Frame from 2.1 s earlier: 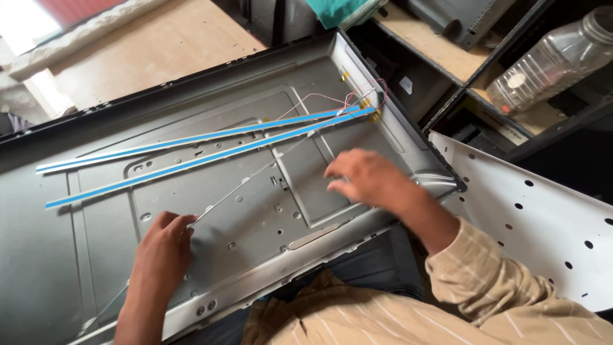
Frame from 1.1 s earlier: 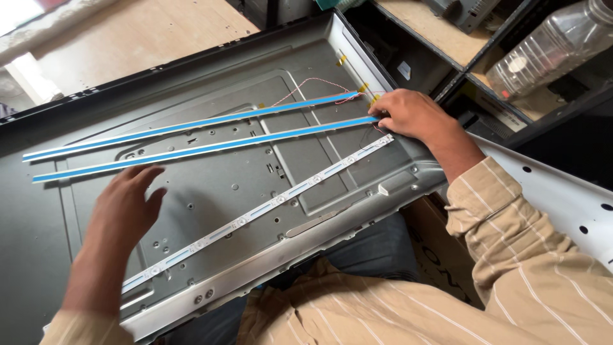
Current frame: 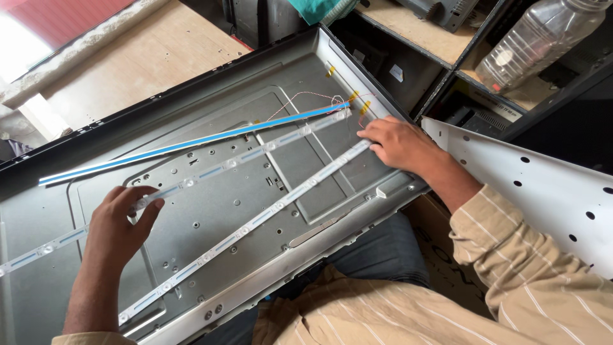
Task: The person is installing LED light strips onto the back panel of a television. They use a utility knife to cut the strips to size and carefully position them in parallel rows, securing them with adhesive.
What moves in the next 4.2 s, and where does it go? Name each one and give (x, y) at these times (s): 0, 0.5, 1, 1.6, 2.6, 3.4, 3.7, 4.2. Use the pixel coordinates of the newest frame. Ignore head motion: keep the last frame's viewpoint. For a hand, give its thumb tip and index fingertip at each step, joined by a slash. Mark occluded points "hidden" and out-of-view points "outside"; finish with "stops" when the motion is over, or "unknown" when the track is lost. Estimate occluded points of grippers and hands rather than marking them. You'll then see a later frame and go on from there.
white LED strip with blue backing: (187, 183) (209, 214) (139, 119) stops
white LED strip with blue backing: (199, 142) (199, 142) (199, 145) (192, 128) (172, 107) (162, 97) (170, 91) (176, 83)
left hand: (160, 205)/(154, 194) (179, 236)/(180, 221) (161, 208)/(156, 193) (110, 137)/(117, 136) (96, 121)/(100, 108) (76, 105)/(74, 106) (71, 104)/(71, 102) (28, 119)/(29, 108)
right hand: (373, 148)/(362, 136) (394, 139)/(385, 141) (347, 108)/(342, 100) (318, 48)/(316, 47) (241, 72)/(222, 67) (249, 34)/(246, 34) (253, 34)/(247, 31) (256, 30)/(254, 25)

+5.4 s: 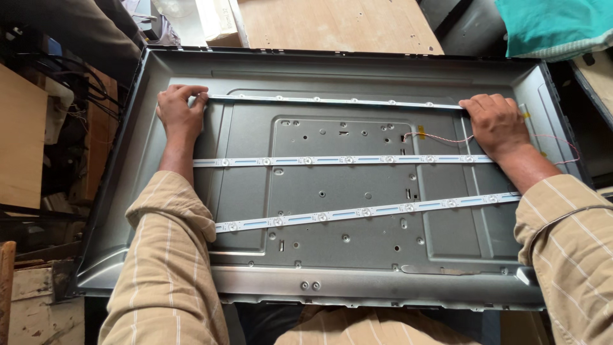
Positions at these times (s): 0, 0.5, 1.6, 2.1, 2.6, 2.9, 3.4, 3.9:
white LED strip with blue backing: (350, 102) (349, 107) (350, 112) stops
left hand: (209, 91)/(209, 89) (190, 99)/(199, 89) (198, 108)/(205, 106) (199, 105)/(205, 104) (197, 104)/(201, 100) (194, 107)/(193, 104) (193, 107)/(190, 105) (190, 109)/(189, 108)
right hand: (472, 109)/(466, 107) (473, 114)/(466, 111) (471, 117)/(467, 116) (475, 119)/(467, 118) (473, 119)/(469, 118) (470, 121)/(466, 119) (464, 124)/(462, 120) (465, 127)/(463, 123)

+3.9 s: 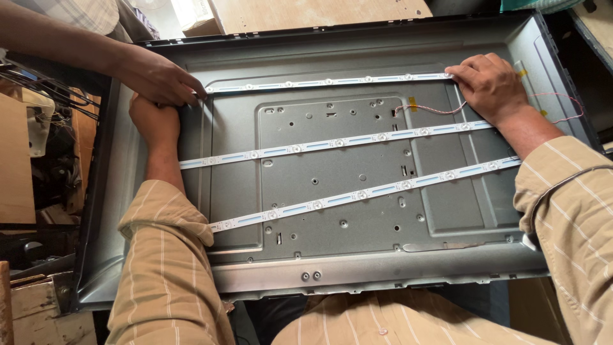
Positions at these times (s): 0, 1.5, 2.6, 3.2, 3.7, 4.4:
white LED strip with blue backing: (333, 82) (383, 127) (383, 127) (341, 55) (337, 20) (355, 30)
slim metal blade tool: (439, 246) (439, 246) (450, 245) outside (508, 113) (369, 40)
left hand: (168, 95)/(167, 94) (248, 262)/(255, 238) (373, 197)/(377, 181) (329, 56)/(336, 52) (320, 20)/(326, 17) (326, 38)/(334, 32)
right hand: (455, 80)/(453, 76) (550, 180)/(525, 174) (505, 277)/(502, 269) outside (600, 95)/(583, 99) (377, 39)/(375, 29)

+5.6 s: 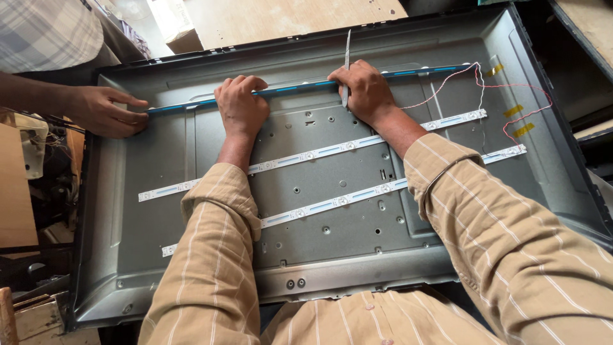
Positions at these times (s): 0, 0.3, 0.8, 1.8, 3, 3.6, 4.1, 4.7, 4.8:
white LED strip with blue backing: (307, 85) (307, 91) (305, 95) (307, 99) (297, 107) (298, 115) (298, 117) (301, 113) (300, 111)
slim metal blade tool: (346, 70) (344, 73) (343, 78) (344, 82) (384, 63) (392, 84) (396, 87) stops
left hand: (252, 95)/(264, 89) (265, 95)/(272, 89) (262, 103)/(272, 99) (265, 106)/(275, 105) (265, 110)/(270, 110) (262, 118)/(272, 118) (248, 121)/(261, 96) (178, 134)/(172, 108) (171, 137)/(153, 109)
right hand: (343, 79)/(333, 78) (338, 84)/(328, 83) (334, 94)/(329, 94) (336, 98)/(330, 98) (369, 89)/(364, 79) (395, 100)/(385, 98) (402, 101)/(385, 98) (401, 93)/(383, 93) (402, 91)/(382, 92)

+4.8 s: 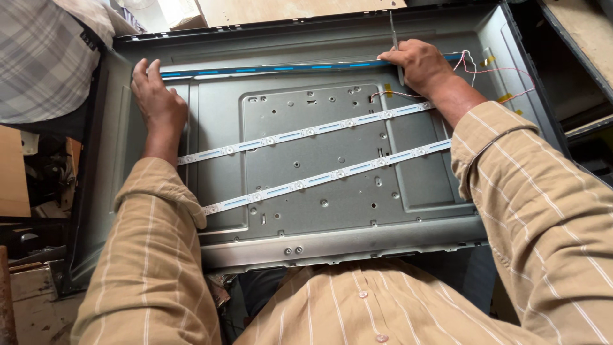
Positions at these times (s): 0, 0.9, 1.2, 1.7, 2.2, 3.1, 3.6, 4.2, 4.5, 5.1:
white LED strip with blue backing: (302, 67) (294, 67) (291, 69) (294, 75) (289, 85) (297, 212) (317, 211) (328, 205) (321, 206) (319, 207)
slim metal blade tool: (397, 48) (394, 47) (394, 52) (394, 53) (414, 62) (493, 151) outside (565, 198) (600, 193) (554, 187)
left hand: (171, 89)/(155, 57) (160, 93)/(133, 58) (146, 86)/(148, 62) (178, 88)/(185, 75) (281, 90)/(288, 81) (267, 229)/(261, 222) (320, 204)/(314, 191) (456, 182)/(455, 177) (439, 183)/(437, 172) (289, 201)/(286, 183)
right hand: (400, 56)/(381, 56) (399, 56)/(377, 55) (396, 58)/(377, 58) (396, 62)/(376, 62) (410, 77)/(390, 71) (495, 171)/(462, 154) outside (554, 194)/(553, 179) (583, 179)/(577, 167) (543, 174)/(531, 158)

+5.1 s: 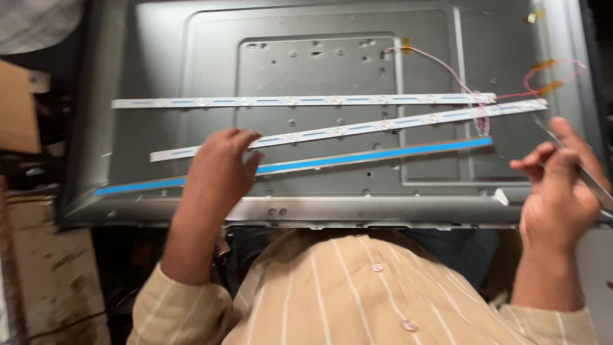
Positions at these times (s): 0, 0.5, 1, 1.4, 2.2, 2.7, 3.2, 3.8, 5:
slim metal blade tool: (577, 168) (565, 139) (553, 129) (545, 126) (522, 126) (513, 129) (528, 132) (542, 145) hidden
left hand: (262, 155)/(260, 134) (372, 176)/(386, 156) (378, 164)/(390, 150) (375, 161)/(386, 148) (371, 165)/(383, 151) (367, 170)/(379, 157) (370, 171)/(384, 157) stops
right hand: (566, 150)/(556, 131) (534, 137)/(528, 135) (526, 130)/(530, 126) (518, 129)/(518, 128) (507, 134)/(503, 134) (499, 140)/(497, 143) (518, 139)/(515, 138) (519, 144)/(518, 146) (494, 160)/(505, 139)

